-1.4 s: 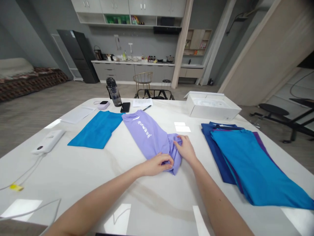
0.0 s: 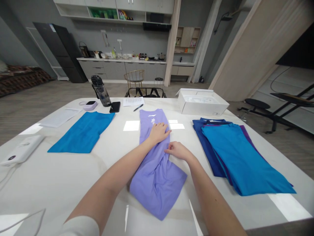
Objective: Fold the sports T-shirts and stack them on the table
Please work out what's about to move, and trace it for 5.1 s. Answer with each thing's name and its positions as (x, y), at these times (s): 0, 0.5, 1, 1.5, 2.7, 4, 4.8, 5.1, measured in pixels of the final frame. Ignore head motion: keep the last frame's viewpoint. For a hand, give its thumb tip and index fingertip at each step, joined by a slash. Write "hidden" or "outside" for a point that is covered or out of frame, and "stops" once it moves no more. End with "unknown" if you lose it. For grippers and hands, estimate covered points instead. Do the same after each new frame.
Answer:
lavender printed sports T-shirt: (156, 157) (156, 158) (147, 156) (148, 153) (149, 146) (153, 136) stops
left hand: (170, 131)/(168, 127) (154, 120)/(155, 121) (141, 129)/(145, 124) (146, 126)/(148, 126) (119, 117)/(111, 113) (133, 123)/(133, 119) (148, 123)/(150, 120) (163, 149)/(162, 146)
right hand: (165, 151)/(169, 152) (169, 147)/(172, 150) (156, 157)/(157, 151) (149, 145)/(158, 148) (154, 132)/(156, 123) (176, 119)/(176, 117) unknown

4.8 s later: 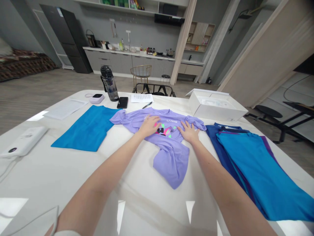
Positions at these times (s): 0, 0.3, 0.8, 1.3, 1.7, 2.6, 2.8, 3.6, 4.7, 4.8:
lavender printed sports T-shirt: (166, 138) (163, 137) (157, 144) (154, 148) (155, 153) (157, 155) (159, 160) (162, 164) (160, 152) (160, 150)
left hand: (160, 124)/(161, 121) (176, 155)/(174, 152) (144, 188)/(153, 187) (100, 191)/(117, 182) (135, 205)/(138, 195) (120, 216)/(129, 212) (120, 226)/(126, 227) (142, 194)/(146, 174) (142, 114)/(137, 113) (145, 114)/(142, 110)

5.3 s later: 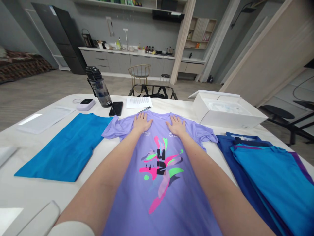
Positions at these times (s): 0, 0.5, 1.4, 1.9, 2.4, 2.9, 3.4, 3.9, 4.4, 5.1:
left hand: (152, 119)/(146, 114) (140, 121)/(137, 116) (144, 125)/(144, 120) (148, 127)/(146, 121) (161, 121)/(160, 116) (181, 119)/(181, 117) (178, 118)/(178, 117) stops
right hand: (167, 122)/(171, 117) (172, 123)/(175, 119) (186, 122)/(188, 119) (200, 135)/(202, 132) (203, 132)/(204, 134) (214, 130)/(214, 132) (217, 130)/(216, 127) (208, 128)/(214, 130) (215, 129)/(216, 128) (175, 114)/(173, 116)

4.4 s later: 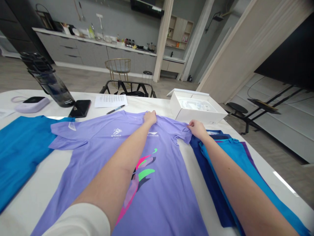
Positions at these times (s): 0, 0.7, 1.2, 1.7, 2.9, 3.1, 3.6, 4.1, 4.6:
lavender printed sports T-shirt: (132, 167) (130, 170) (131, 170) (131, 169) (121, 187) (118, 192) (108, 206) (102, 225) outside
right hand: (187, 126)/(188, 125) (146, 113)/(144, 116) (152, 116)/(153, 116) (149, 112)/(151, 111) (153, 179)/(154, 165) (161, 197)/(163, 189) outside outside outside

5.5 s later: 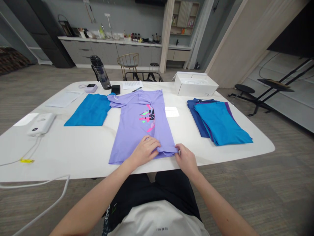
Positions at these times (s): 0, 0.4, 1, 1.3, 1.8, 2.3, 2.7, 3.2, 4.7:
lavender printed sports T-shirt: (142, 123) (143, 123) (142, 124) (144, 123) (144, 123) (144, 125) (144, 126) (143, 122) (151, 126)
left hand: (157, 149)/(160, 148) (156, 159)/(156, 157) (160, 155)/(161, 151) (159, 159)/(161, 156) (143, 133)/(145, 131) (117, 102)/(113, 98) (112, 97)/(111, 96) (118, 90)/(116, 91) (162, 105)/(162, 101)
right hand: (179, 152)/(174, 147) (174, 157)/(170, 154) (169, 154)/(172, 154) (172, 157)/(174, 156) (161, 138)/(162, 138) (137, 105)/(136, 106) (129, 96)/(127, 96) (127, 93)/(127, 93) (160, 93)/(160, 92)

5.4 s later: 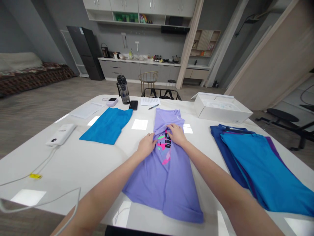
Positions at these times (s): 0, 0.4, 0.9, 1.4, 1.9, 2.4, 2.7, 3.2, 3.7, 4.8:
lavender printed sports T-shirt: (166, 155) (165, 158) (167, 159) (171, 156) (173, 157) (173, 159) (174, 162) (173, 163) (173, 163) (174, 165)
left hand: (156, 140)/(155, 135) (148, 155)/(146, 154) (148, 183)/(152, 178) (163, 202)/(163, 204) (165, 209)/(171, 201) (148, 212)/(161, 215) (152, 224)/(152, 226) (149, 223)/(154, 228) (146, 220)/(152, 215) (137, 225)/(157, 227)
right hand: (168, 131)/(166, 126) (156, 141)/(150, 139) (166, 148)/(163, 147) (172, 159)/(168, 158) (173, 175)/(171, 168) (173, 209)/(173, 199) (173, 212)/(175, 207) (174, 218)/(174, 211) (175, 224)/(175, 215) (208, 227)/(193, 223)

